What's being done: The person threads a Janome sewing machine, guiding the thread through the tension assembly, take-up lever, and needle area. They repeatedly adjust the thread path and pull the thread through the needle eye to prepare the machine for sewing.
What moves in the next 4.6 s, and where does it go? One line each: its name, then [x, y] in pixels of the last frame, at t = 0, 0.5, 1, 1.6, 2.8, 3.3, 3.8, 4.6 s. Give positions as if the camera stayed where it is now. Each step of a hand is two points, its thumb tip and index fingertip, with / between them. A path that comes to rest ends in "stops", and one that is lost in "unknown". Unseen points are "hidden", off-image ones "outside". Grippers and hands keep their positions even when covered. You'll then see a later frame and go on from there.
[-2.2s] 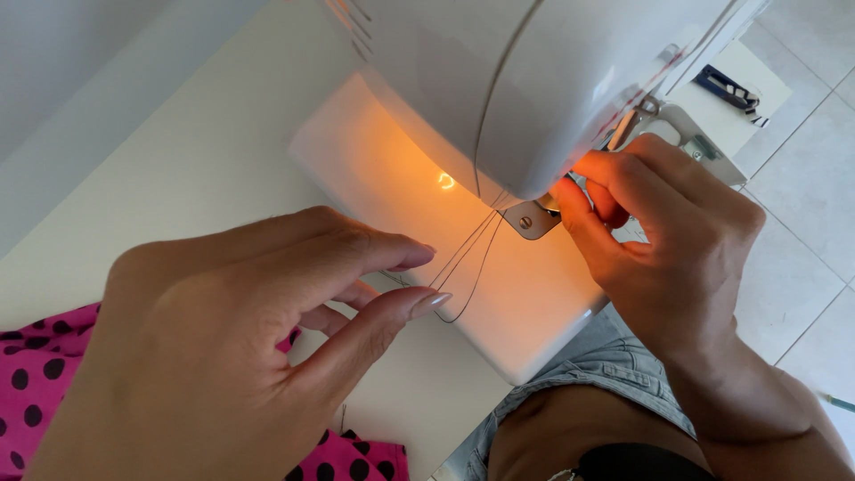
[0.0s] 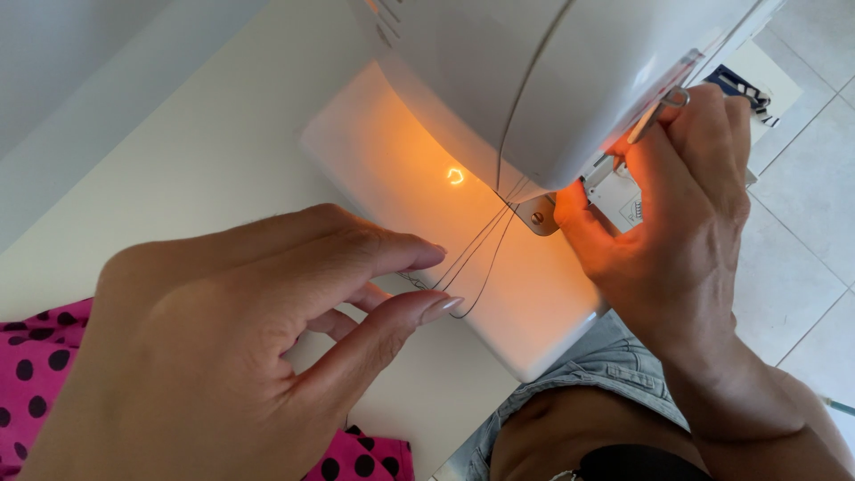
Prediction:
black sewing thread: [577, 182] [578, 179] [581, 161] [585, 137] [563, 164] [562, 175] [580, 174] [543, 226]
left hand: [420, 292]/[422, 259] [425, 293]/[426, 257] [475, 306]/[471, 269] [522, 217]/[543, 189] [507, 210]/[521, 191] [505, 229]/[515, 226] [536, 337]/[527, 289] [524, 244]/[514, 224]
right hand: [587, 174]/[624, 176] [583, 178]/[618, 169] [667, 163]/[746, 165] [600, 144]/[628, 129] [593, 154]/[589, 160] [571, 182]/[600, 160] [593, 181]/[622, 179] [568, 213]/[574, 218]

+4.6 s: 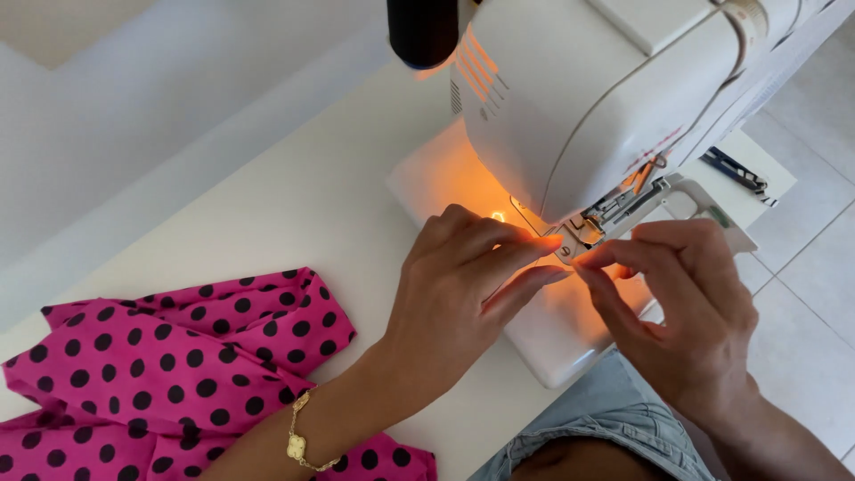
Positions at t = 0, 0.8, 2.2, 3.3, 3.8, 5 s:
black sewing thread: [572, 258] [614, 260] [727, 236] [647, 318] [577, 214] [604, 228]
left hand: [557, 265]/[551, 248] [578, 256]/[576, 261] [700, 233]/[695, 240] [642, 320]/[641, 322] [564, 403]/[579, 317] [533, 390]/[559, 315]
right hand: [591, 250]/[596, 253] [659, 252]/[684, 237] [748, 242]/[746, 227] [630, 335]/[653, 325] [590, 219]/[592, 225] [633, 223]/[661, 269]

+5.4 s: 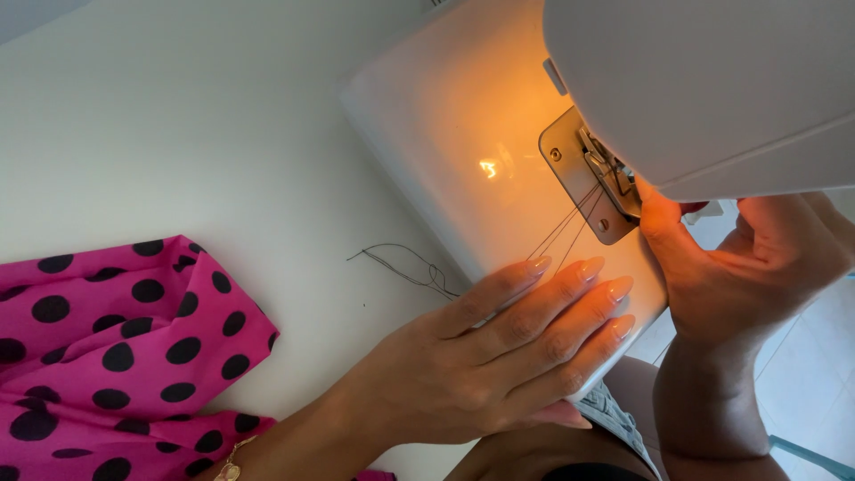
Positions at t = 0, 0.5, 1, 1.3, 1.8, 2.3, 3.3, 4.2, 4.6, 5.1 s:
black sewing thread: [632, 179] [629, 169] [627, 169] [662, 209] [669, 251] [679, 248] [636, 205] [646, 205] [644, 203] [677, 235]
left hand: [593, 427]/[623, 321] [592, 427]/[620, 320] [597, 425]/[623, 320] [591, 346]/[631, 295] [687, 277]/[712, 277] [669, 243]/[682, 259] [590, 192]/[557, 187] [598, 204]/[556, 159] [594, 195]/[555, 155] [579, 180]/[553, 173]
right hand: [667, 174]/[694, 229] [665, 170]/[697, 234] [652, 156]/[687, 221] [694, 185]/[708, 194] [656, 284]/[670, 279] [655, 258]/[700, 252] [682, 183]/[693, 225] [698, 197]/[701, 232] [698, 200]/[708, 236] [706, 273]/[720, 275]

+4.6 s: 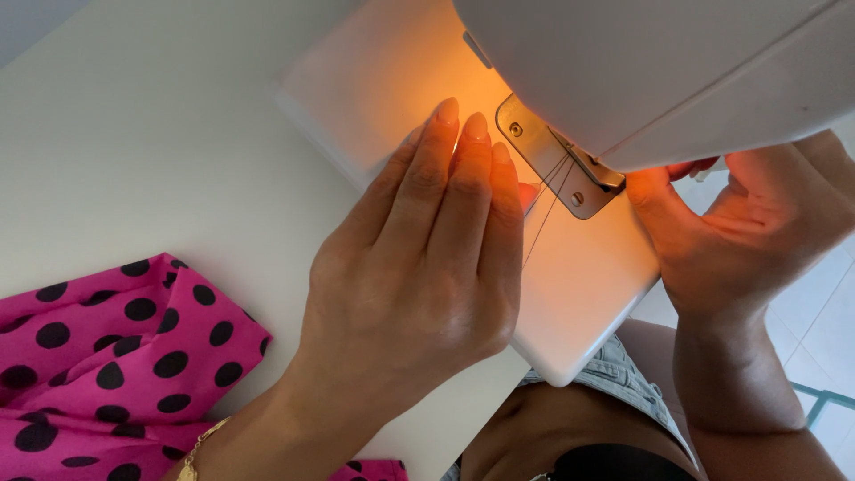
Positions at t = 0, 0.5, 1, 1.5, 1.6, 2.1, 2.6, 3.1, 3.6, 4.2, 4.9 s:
black sewing thread: [623, 174] [652, 207] [646, 282] [634, 258] [633, 265] [626, 279] [625, 253] [613, 282] [609, 278] [608, 168] [605, 187]
left hand: [528, 184]/[491, 144] [515, 168]/[491, 163] [632, 321]/[656, 298] [670, 344]/[691, 304] [665, 345]/[677, 313] [592, 277]/[640, 298] [644, 342]/[621, 310] [597, 287]/[610, 313] [585, 292]/[598, 302] [481, 180]/[508, 167] [506, 167]/[482, 119]
right hand: [681, 164]/[692, 202] [684, 245]/[700, 245] outside/[849, 479] [634, 305]/[634, 293] [633, 304]/[622, 287] [638, 285]/[652, 279] [647, 250]/[670, 244] [635, 305]/[649, 298] [634, 296]/[664, 287] [679, 141]/[687, 149] [653, 157]/[670, 195]

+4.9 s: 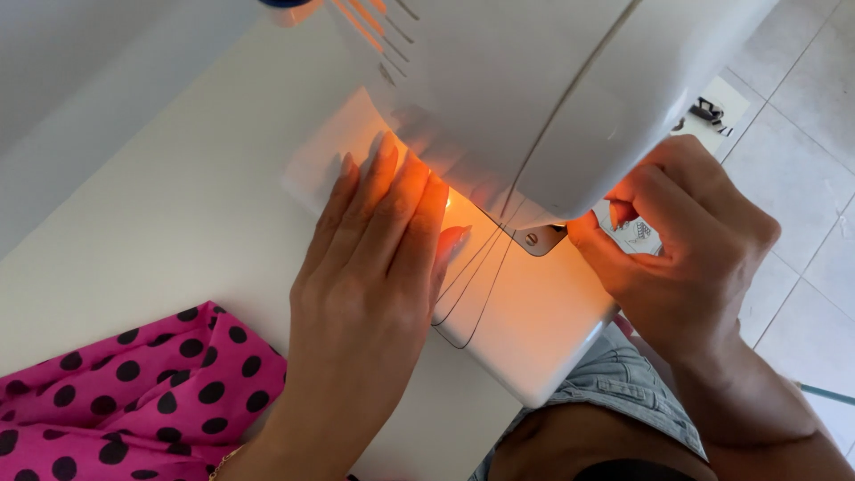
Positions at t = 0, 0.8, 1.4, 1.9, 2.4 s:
black sewing thread: [566, 224] [566, 222] [566, 219] [608, 281] [610, 282]
left hand: [462, 219]/[434, 186] [464, 219]/[436, 182] [467, 219]/[436, 179] [428, 229]/[423, 181] [582, 340]/[582, 338]
right hand: [608, 195]/[620, 229] [612, 195]/[620, 228] [619, 189]/[626, 234] [645, 303]/[648, 305] [726, 402]/[726, 404]

